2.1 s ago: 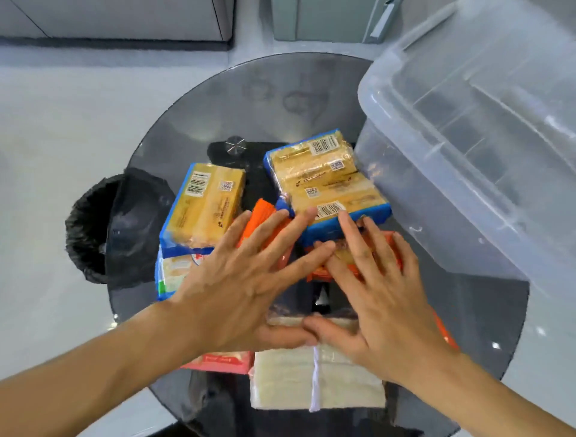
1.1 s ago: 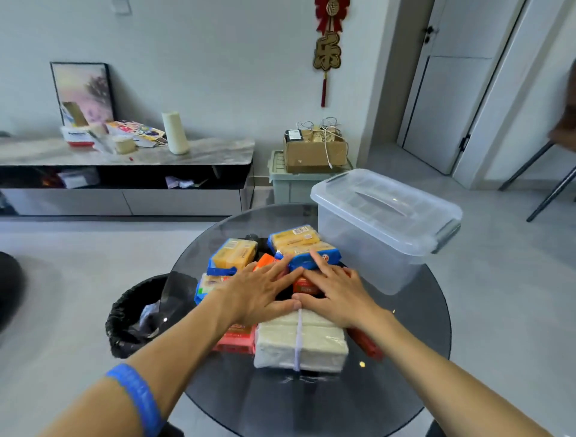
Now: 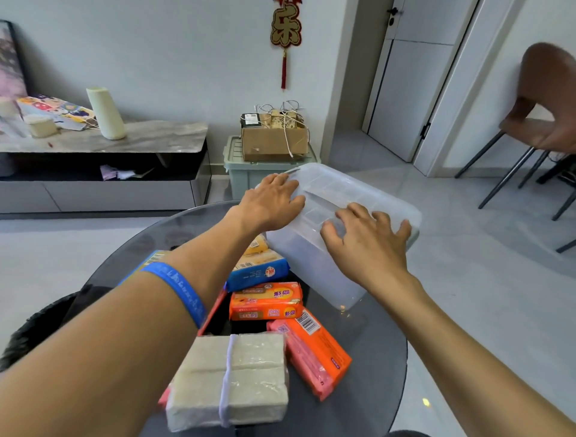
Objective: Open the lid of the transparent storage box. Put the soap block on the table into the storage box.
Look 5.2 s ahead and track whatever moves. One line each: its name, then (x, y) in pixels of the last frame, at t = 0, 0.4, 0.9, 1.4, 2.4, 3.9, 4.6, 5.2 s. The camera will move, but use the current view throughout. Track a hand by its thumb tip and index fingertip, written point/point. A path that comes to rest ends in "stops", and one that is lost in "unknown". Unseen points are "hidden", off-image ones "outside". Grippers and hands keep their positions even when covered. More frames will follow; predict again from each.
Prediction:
transparent box lid: (340, 204) (340, 204) (340, 204) (343, 211) (459, 145) (341, 276) (342, 276) (336, 287)
transparent storage box: (324, 252) (324, 252) (324, 252) (323, 249) (318, 173) (357, 230) (349, 234) (349, 234)
left hand: (301, 196)/(295, 186) (300, 196)/(293, 180) (304, 196)/(295, 180) (289, 190)/(278, 179) (295, 202)/(305, 200) (330, 231)/(344, 226) (304, 228)/(337, 197) (201, 285)/(208, 261)
right hand: (332, 221)/(337, 219) (329, 221)/(344, 214) (327, 225)/(366, 197) (330, 263)/(346, 247) (464, 205)/(491, 200) (332, 313)/(336, 298) (340, 314)/(340, 312) (335, 319)/(333, 316)

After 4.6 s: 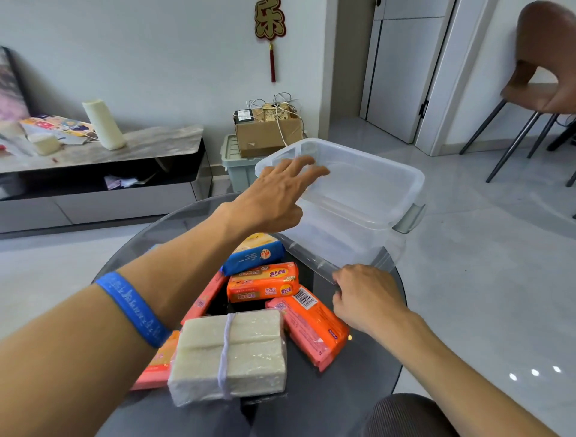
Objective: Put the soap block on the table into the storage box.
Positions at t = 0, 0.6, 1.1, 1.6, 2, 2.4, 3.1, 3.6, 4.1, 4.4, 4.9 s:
transparent box lid: (337, 252) (331, 263) stops
orange soap pack: (205, 297) (205, 297) (209, 281) (173, 243) (281, 143) (308, 198) (291, 220) stops
orange soap pack: (263, 281) (263, 281) (256, 283) (264, 252) (362, 169) (360, 227) (355, 245) stops
orange soap pack: (310, 326) (310, 326) (310, 326) (310, 326) (310, 326) (310, 326) (310, 326) (310, 326) (303, 320) (310, 283) (364, 168)
yellow and blue soap pack: (254, 252) (254, 252) (254, 252) (254, 252) (254, 252) (254, 252) (254, 252) (254, 252) (261, 259) (248, 245) (315, 140)
left hand: (293, 206)/(323, 172) (199, 270)/(204, 248) (219, 295)/(194, 277) (189, 247)/(173, 224) (291, 144)/(278, 122) (319, 202)/(310, 192) (320, 171)/(316, 173) (256, 243)/(258, 228) (255, 280)/(246, 257) (244, 262)/(235, 242) (313, 159)/(306, 133)
right hand: (336, 288)/(337, 287) (331, 292)/(330, 290) (251, 296)/(258, 272) (261, 270)/(276, 231) (359, 186)/(360, 158) (376, 227)/(367, 223) (354, 209)/(347, 213) (309, 205)/(299, 211) (293, 328)/(303, 295) (304, 307)/(318, 270) (381, 187)/(371, 156)

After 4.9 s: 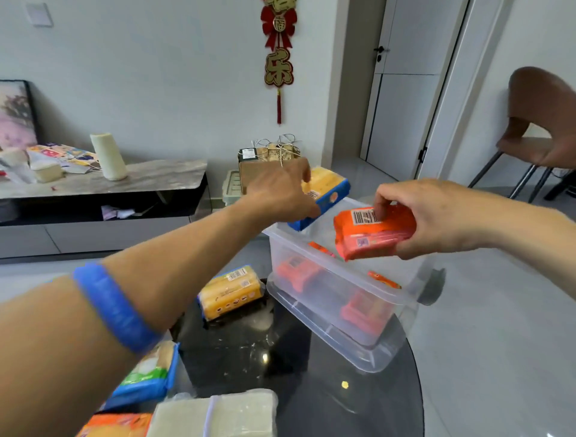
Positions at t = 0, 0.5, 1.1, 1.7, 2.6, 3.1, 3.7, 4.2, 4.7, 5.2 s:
orange soap pack: (373, 231) (334, 284) (312, 300) stops
yellow and blue soap pack: (320, 194) (313, 255) (292, 259) stops
yellow and blue soap pack: hidden hidden hidden (138, 319) (155, 236) (331, 230) (321, 281) stops
blue, green and white soap pack: (146, 374) (146, 374) (146, 374) (146, 374) (244, 241) (375, 252) (368, 293) (356, 303) stops
orange soap pack: (115, 427) (115, 427) (115, 427) (115, 427) (115, 427) (115, 427) (115, 427) (115, 427) (115, 427) (107, 396)
yellow and blue soap pack: (230, 292) (230, 292) (230, 292) (230, 292) (230, 292) (230, 292) (230, 292) (230, 292) (218, 294) (205, 316)
left hand: (317, 214)/(310, 185) (307, 249)/(307, 239) (257, 235)/(259, 226) (145, 332)/(143, 303) (175, 235)/(170, 200) (346, 233)/(349, 203) (337, 239)/(341, 238) (168, 327)/(180, 311) outside/(141, 385) (127, 390)/(91, 394)
right hand: (393, 254)/(382, 219) (353, 291)/(344, 281) (341, 262)/(330, 267) (166, 361)/(169, 357) (278, 266)/(274, 234) (406, 262)/(396, 239) (364, 278)/(367, 277) (253, 241)/(253, 247) (224, 321)/(200, 270) (186, 345)/(201, 301)

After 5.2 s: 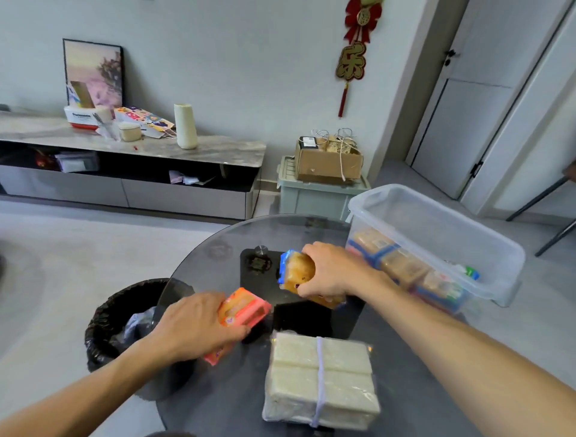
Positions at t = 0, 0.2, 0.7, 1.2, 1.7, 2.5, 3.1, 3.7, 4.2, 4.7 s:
transparent storage box: (428, 254) (428, 254) (428, 254) (428, 254) (418, 262) (338, 258) (342, 261) (342, 260) (344, 261) (349, 264)
orange soap pack: (234, 320) (242, 268) (428, 182) (407, 223) (297, 255) stops
yellow and blue soap pack: (308, 275) (348, 233) (556, 217) (521, 255) (425, 270) stops
bundle of white soap blocks: (320, 378) (320, 378) (320, 378) (320, 378) (320, 378) (320, 378) (316, 383) (477, 201) (348, 240) (389, 274)
left hand: (250, 319)/(220, 316) (268, 262)/(239, 273) (427, 194)/(395, 181) (400, 242)/(381, 210) (354, 209)/(370, 212) (271, 238)/(287, 230) (281, 242)/(272, 218) (277, 239)/(267, 211) (282, 245)/(274, 212) (347, 277)/(332, 251)
right hand: (298, 293)/(303, 262) (337, 249)/(333, 211) (484, 245)/(455, 194) (450, 282)/(423, 261) (469, 252)/(474, 239) (399, 228)/(387, 216) (316, 420)/(299, 331) (454, 166)/(425, 178) (316, 247)/(352, 218) (415, 256)/(414, 264)

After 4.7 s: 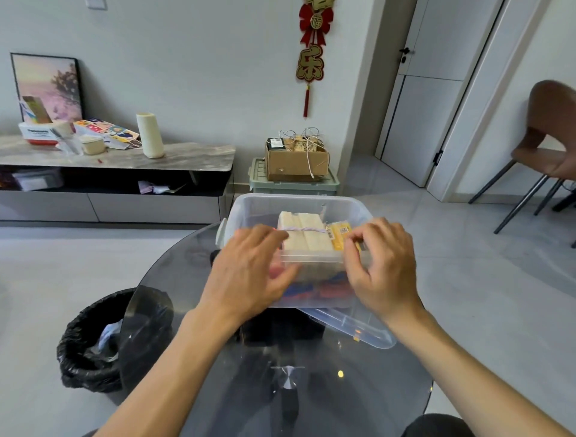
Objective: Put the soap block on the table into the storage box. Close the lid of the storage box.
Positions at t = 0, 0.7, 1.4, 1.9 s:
transparent box lid: (353, 320) (368, 287) (336, 192) (287, 232)
transparent storage box: (299, 250) (269, 246) (288, 265) (287, 274)
left hand: (295, 262)/(283, 240) (265, 248)/(247, 246) (262, 267)/(274, 243) (228, 236)/(226, 229)
right hand: (350, 237)/(351, 244) (366, 320)/(364, 309) (360, 245)/(361, 234) (326, 270)/(314, 260)

